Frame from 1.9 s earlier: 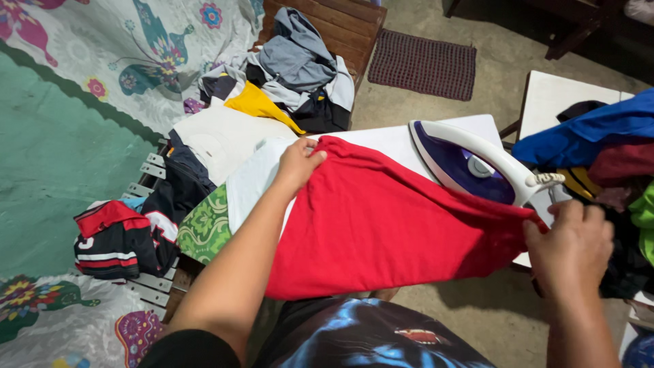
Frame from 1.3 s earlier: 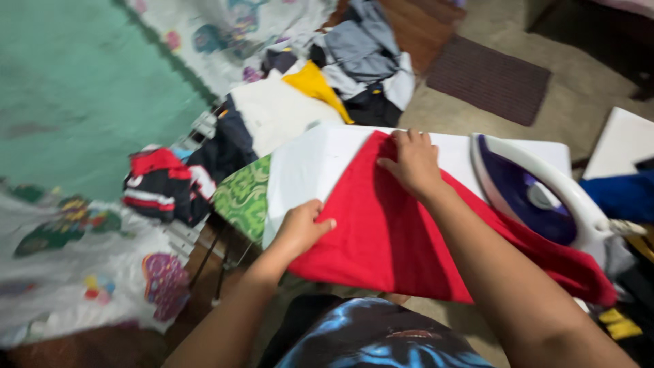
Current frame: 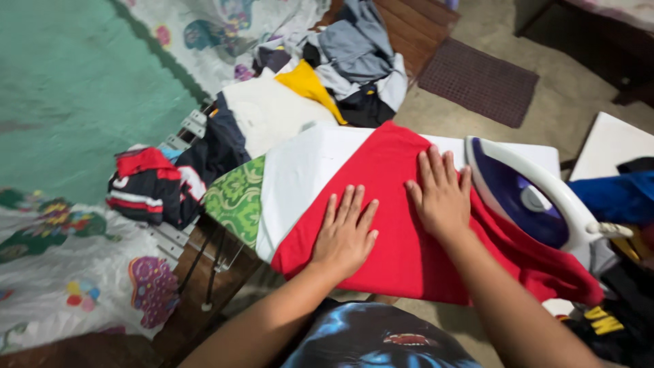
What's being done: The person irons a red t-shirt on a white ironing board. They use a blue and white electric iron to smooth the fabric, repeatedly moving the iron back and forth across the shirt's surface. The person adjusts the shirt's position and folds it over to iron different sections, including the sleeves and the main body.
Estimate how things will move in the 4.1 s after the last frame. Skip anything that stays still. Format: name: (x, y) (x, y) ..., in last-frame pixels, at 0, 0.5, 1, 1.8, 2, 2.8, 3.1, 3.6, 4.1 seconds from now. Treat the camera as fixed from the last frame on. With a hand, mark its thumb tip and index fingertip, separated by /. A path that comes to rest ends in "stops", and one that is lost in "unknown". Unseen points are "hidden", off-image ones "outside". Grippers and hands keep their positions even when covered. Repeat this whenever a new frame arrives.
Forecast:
red t-shirt: (414, 230) (445, 231) (467, 241) (438, 220) (438, 220) (438, 220) (438, 220) (417, 230) (424, 228)
blue and white electric iron: (531, 196) (530, 196) (652, 200) (484, 259) (467, 239) (403, 225) (393, 188) (379, 267) (364, 274)
left hand: (376, 233)/(373, 199) (434, 205)/(435, 170) (478, 192)/(476, 194) (408, 172)/(407, 140) (372, 199)/(369, 167) (343, 209)/(345, 180) (341, 207)/(344, 180) (316, 216)/(305, 208) (311, 211)/(315, 215)
right hand: (409, 185)/(422, 154) (534, 197)/(558, 184) outside (491, 261)/(515, 255) (467, 236)/(492, 227) (402, 211)/(426, 204) (384, 163)/(411, 163) (368, 253)/(392, 242) (355, 271)/(378, 252)

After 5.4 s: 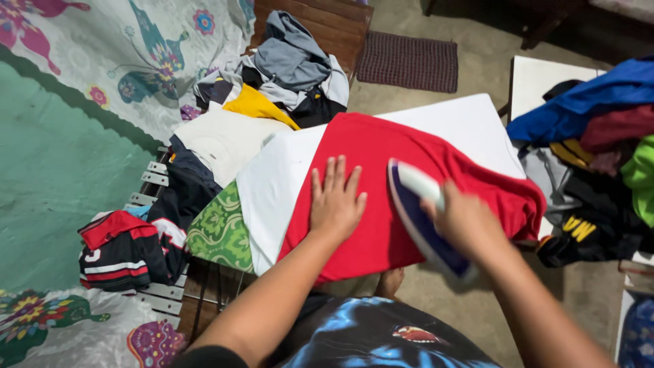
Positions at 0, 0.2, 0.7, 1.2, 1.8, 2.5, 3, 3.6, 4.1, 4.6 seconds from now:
blue and white electric iron: (429, 217) (434, 226) (387, 160) (370, 165) (378, 203) (360, 219) (387, 238) (446, 195) (444, 157) (438, 192)
left hand: (364, 196)/(356, 166) (356, 192)/(343, 162) (346, 186)/(335, 162) (330, 185)/(329, 168) (311, 203)/(303, 191) (306, 205)/(301, 193) (305, 207)/(301, 197) (398, 183)/(392, 153) (396, 182)/(391, 153) (394, 183)/(387, 154)
right hand: (424, 204)/(447, 196) (424, 212)/(447, 205) (374, 147)/(391, 133) (354, 150)/(374, 139) (365, 190)/(384, 177) (347, 212)/(367, 197) (377, 233)/(396, 218) (439, 181)/(460, 173) (436, 137)/(459, 134) (431, 179)/(453, 170)

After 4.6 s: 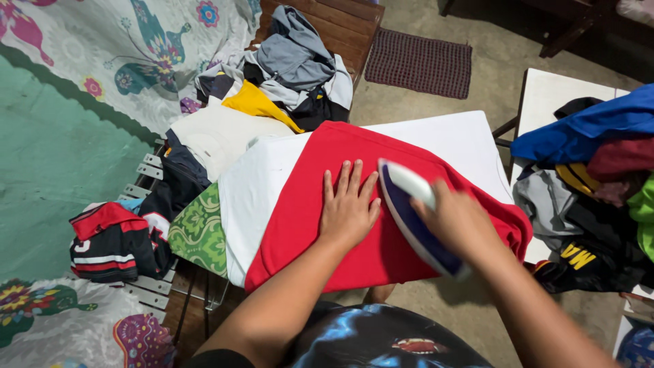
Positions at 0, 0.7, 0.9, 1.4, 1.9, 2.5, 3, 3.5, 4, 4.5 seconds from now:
blue and white electric iron: (421, 217) (372, 220) (341, 175) (330, 258) (303, 231) (290, 223) (358, 250) (416, 261) (453, 206) (577, 250)
left hand: (377, 203)/(372, 172) (306, 208)/(293, 180) (305, 208)/(294, 181) (296, 209)/(286, 187) (287, 207)/(280, 189) (282, 213)/(279, 190) (321, 214)/(317, 187) (370, 194)/(364, 165) (371, 194)/(366, 164) (454, 207)/(460, 177)
right hand: (414, 203)/(438, 195) (374, 201)/(393, 186) (341, 146)/(360, 137) (345, 240)/(364, 221) (328, 201)/(347, 185) (311, 182)/(335, 173) (375, 215)/(400, 209) (414, 244)/(440, 237) (430, 180)/(453, 177) (534, 229)/(547, 223)

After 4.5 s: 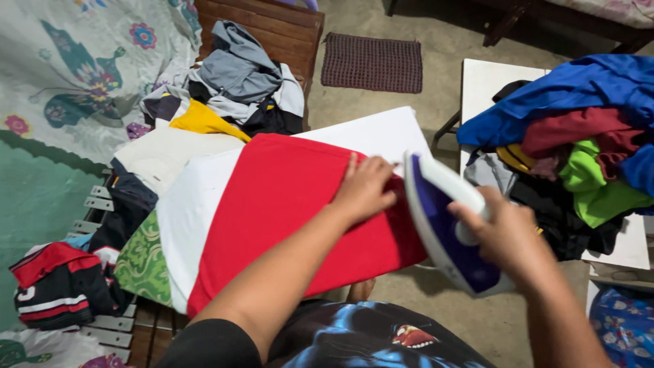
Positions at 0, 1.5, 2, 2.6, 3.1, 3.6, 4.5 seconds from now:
red t-shirt: (307, 210) (264, 236) (141, 231) (258, 226) (226, 228) (233, 234) (266, 216)
blue and white electric iron: (458, 225) (346, 171) (346, 171) (346, 171) (346, 171) (346, 171) (394, 153)
left hand: (391, 197)/(393, 167) (243, 216)/(240, 217) (99, 163)/(138, 153) (181, 191)/(170, 180) (204, 258)/(209, 254) (176, 273)/(172, 278) (353, 157)/(346, 155)
right hand: (454, 209)/(469, 201) (347, 219)/(356, 216) (385, 78)/(383, 53) (342, 124)/(330, 118) (342, 198)/(332, 176) (385, 208)/(383, 200) (403, 149)/(415, 129)

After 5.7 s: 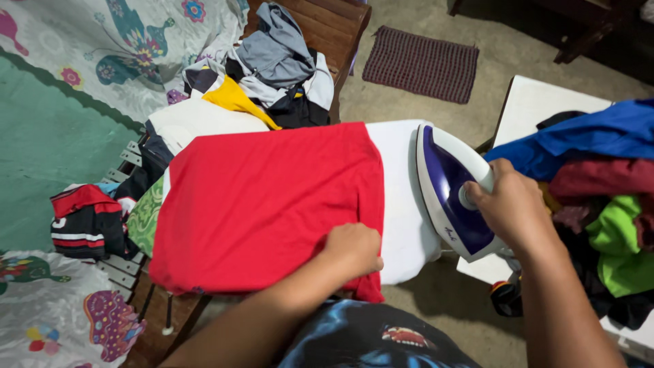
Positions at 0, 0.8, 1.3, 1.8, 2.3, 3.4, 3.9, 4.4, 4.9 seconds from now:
red t-shirt: (274, 210) (270, 206) (273, 210) (270, 208) (265, 208) (256, 215) (253, 212) (264, 208) (265, 203)
blue and white electric iron: (462, 194) (484, 171) (442, 170) (414, 194) (393, 211) (393, 211) (393, 211) (393, 211) (457, 189)
left hand: (376, 262)/(365, 252) (367, 131)/(362, 116) (349, 126)/(352, 125) (349, 140)/(356, 133) (342, 141)/(335, 131) (330, 137)/(331, 139) (339, 174)/(331, 153) (356, 144)/(347, 142) (371, 116)/(369, 116)
right hand: (467, 185)/(488, 174) (487, 165)/(506, 153) (445, 157)/(459, 141) (411, 194)/(409, 151) (383, 141)/(384, 136) (344, 136)/(341, 127) (355, 100)/(353, 96) (372, 198)/(373, 158) (454, 174)/(460, 139)

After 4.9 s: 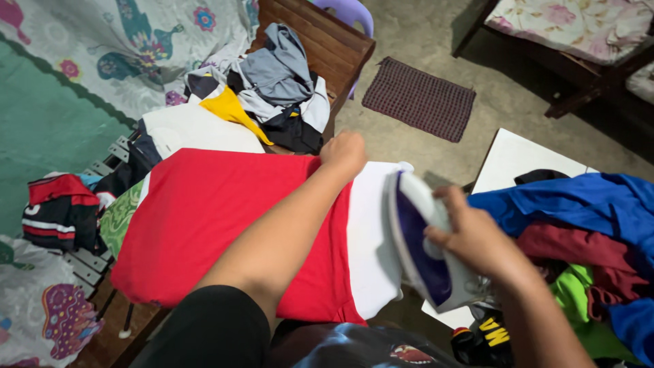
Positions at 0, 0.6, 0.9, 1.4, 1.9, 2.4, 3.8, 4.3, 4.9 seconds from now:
red t-shirt: (240, 223) (266, 226) (243, 234) stops
blue and white electric iron: (431, 240) (451, 226) (414, 213) (332, 254) (364, 204) (312, 232) (241, 243) (217, 260) (225, 234)
left hand: (358, 150)/(357, 149) (365, 269)/(359, 268) (335, 229)/(334, 227) (260, 215)/(261, 190) (240, 217)/(238, 184) (238, 214)/(235, 183) (182, 232)/(170, 204) (175, 228)/(168, 203) (172, 227)/(164, 203)
right hand: (426, 230)/(437, 194) (453, 216)/(469, 182) (408, 202)/(421, 166) (312, 242)/(329, 207) (353, 176)/(378, 159) (295, 217)/(312, 187) (214, 232)/(226, 198) (188, 254)/(196, 216) (194, 223)/(204, 191)

